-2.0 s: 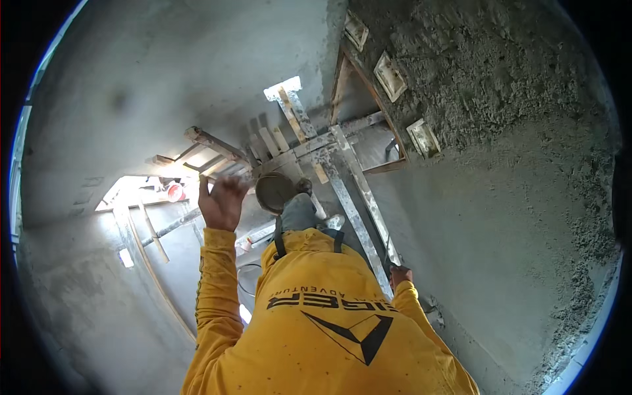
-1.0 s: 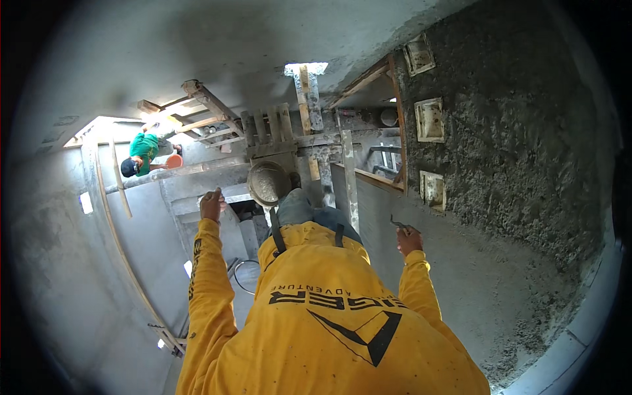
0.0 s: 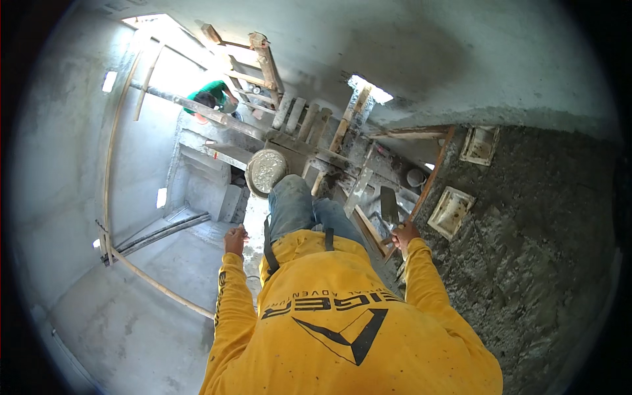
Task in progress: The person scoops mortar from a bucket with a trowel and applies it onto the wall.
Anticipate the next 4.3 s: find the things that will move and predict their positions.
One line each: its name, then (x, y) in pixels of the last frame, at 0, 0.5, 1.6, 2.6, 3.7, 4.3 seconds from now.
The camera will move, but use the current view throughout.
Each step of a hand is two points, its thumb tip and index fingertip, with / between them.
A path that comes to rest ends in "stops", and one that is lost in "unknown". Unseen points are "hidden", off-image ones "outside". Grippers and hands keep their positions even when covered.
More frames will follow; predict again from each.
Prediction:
metal masonry trowel: (389, 208) (369, 200) (245, 169) (265, 125) (289, 165) (288, 174)
left hand: (240, 224)/(243, 230) (233, 237)/(238, 244) (253, 225)/(250, 236) (254, 223)/(250, 235) (246, 217)/(239, 225) (248, 216)/(242, 225)
right hand: (393, 230)/(396, 227) (385, 219)/(388, 212) (261, 183)/(263, 174) (284, 139)/(284, 131) (287, 173)/(294, 175) (292, 193)/(297, 196)

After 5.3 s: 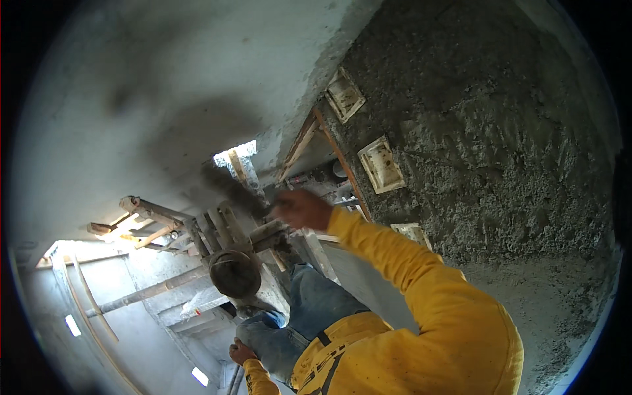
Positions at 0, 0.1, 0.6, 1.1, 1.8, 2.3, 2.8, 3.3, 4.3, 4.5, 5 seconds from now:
metal masonry trowel: (240, 194) (305, 146) (357, 235) (229, 267) (244, 274) (245, 277) (249, 278) (214, 215) (347, 83) (345, 71) (365, 56)
left hand: (233, 338)/(240, 348) (231, 337)/(237, 348) (237, 325)/(241, 335) (259, 337)/(264, 346) (257, 349)/(262, 363) (261, 349)/(265, 361) (263, 346)/(269, 357) (253, 331)/(257, 340) (249, 319)/(248, 327) (251, 321)/(251, 328) (251, 320)/(254, 328)
right hand: (280, 212)/(280, 213) (333, 169)/(331, 175) (381, 261)/(382, 249) (254, 270)/(249, 266) (245, 280)/(250, 283) (255, 288)/(260, 282) (265, 288)/(270, 283) (247, 228)/(250, 223) (357, 100)/(364, 101) (359, 80)/(365, 89) (376, 82)/(381, 81)

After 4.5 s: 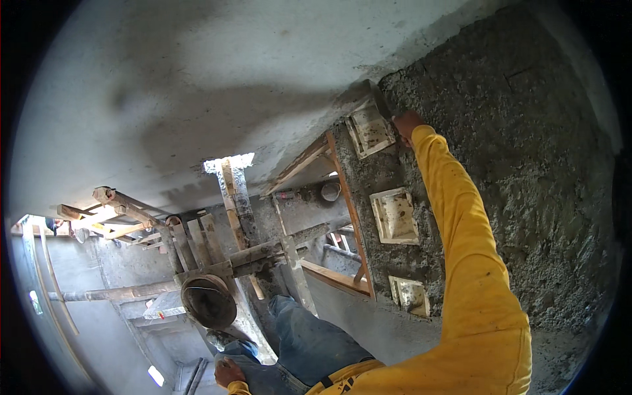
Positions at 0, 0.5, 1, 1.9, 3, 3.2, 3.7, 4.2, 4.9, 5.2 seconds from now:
metal masonry trowel: (381, 103) (403, 90) (418, 87) (421, 137) (216, 310) (216, 303) (217, 302) (204, 315) (430, 307) (383, 286)
left hand: (226, 359)/(225, 365) (227, 357)/(229, 365) (229, 360)/(232, 366) (232, 364)/(224, 363) (234, 393)/outside (232, 393)/outside (231, 391)/outside (219, 375)/(223, 384) (207, 387)/(210, 388) outside
right hand: (394, 117)/(398, 128) (409, 122)/(414, 122) (426, 125)/(431, 126) (429, 169)/(433, 174) (222, 317)/(226, 320) (221, 312)/(226, 313) (233, 318)/(239, 315) (233, 331)/(239, 322) (419, 302)/(412, 302) (376, 284)/(374, 287)

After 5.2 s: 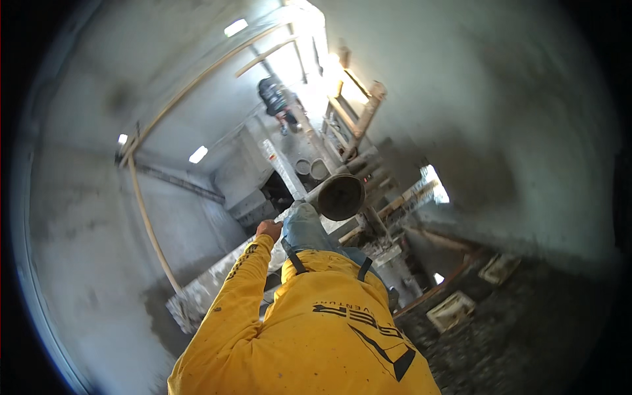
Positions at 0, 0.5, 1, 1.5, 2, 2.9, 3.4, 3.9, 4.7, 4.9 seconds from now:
metal masonry trowel: (419, 312) (446, 217) (395, 221) (430, 232) (427, 232) (421, 259) (424, 275) (434, 245) (406, 260) (411, 264)
left hand: (282, 222)/(276, 225) (277, 307)/(280, 310) (287, 305)/(290, 308) (233, 334)/(234, 336) (235, 334)/(233, 336) (168, 270)/(147, 217) unknown
right hand: (401, 317)/(397, 317) (449, 241)/(449, 240) (412, 232)/(409, 230) (436, 250)/(433, 247) (431, 254)/(430, 250) (419, 281)/(417, 278) (417, 298)/(418, 296) (432, 271)/(434, 268) (403, 283)/(400, 281) (414, 282)/(408, 289)

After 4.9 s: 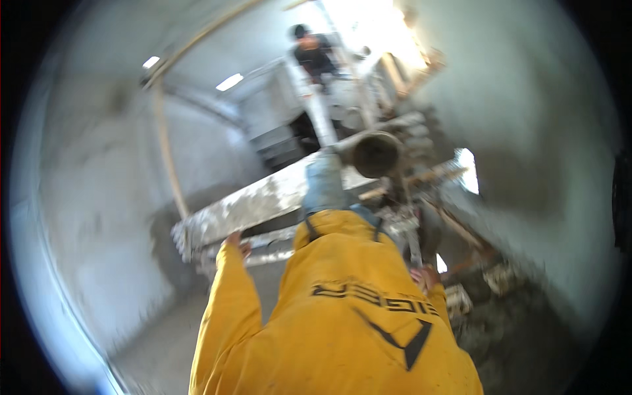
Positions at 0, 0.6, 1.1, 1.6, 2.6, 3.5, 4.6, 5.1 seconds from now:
metal masonry trowel: (428, 245) (461, 214) (434, 246) (440, 237) (438, 226) (432, 209) (430, 217) (426, 226)
left hand: (236, 232)/(239, 236) (276, 239)/(278, 241) (276, 214)/(276, 214) (282, 213)/(281, 212) (286, 226)/(287, 227) (275, 248)/(276, 249) (320, 216)/(308, 206) unknown
right hand: (425, 264)/(417, 269) (454, 239)/(452, 235) (429, 264)/(427, 261) (432, 261)/(434, 257) (429, 255)/(430, 250) (427, 241)/(430, 230) (426, 241)/(425, 241) (421, 250)/(423, 244)

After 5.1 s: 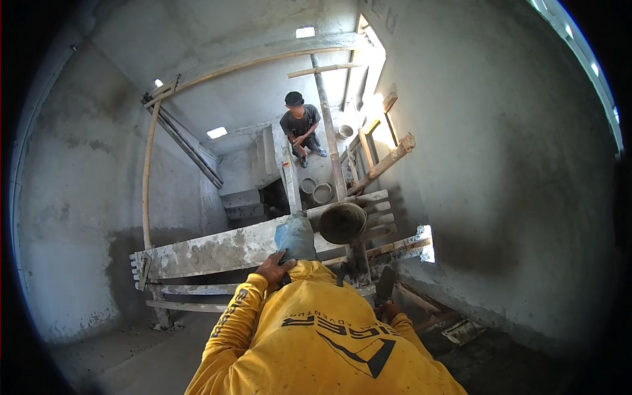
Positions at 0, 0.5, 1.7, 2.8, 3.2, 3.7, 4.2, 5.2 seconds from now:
metal masonry trowel: (385, 286) (391, 272) (390, 268) (384, 288) (379, 306) (378, 301) (380, 301) (386, 303)
right hand: (380, 307)/(382, 303) (387, 298)/(390, 292) (393, 291)/(392, 287) (379, 310)/(380, 306) (368, 323)/(367, 322) (367, 317)/(367, 316) (370, 317)/(369, 316) (381, 320)/(382, 318)

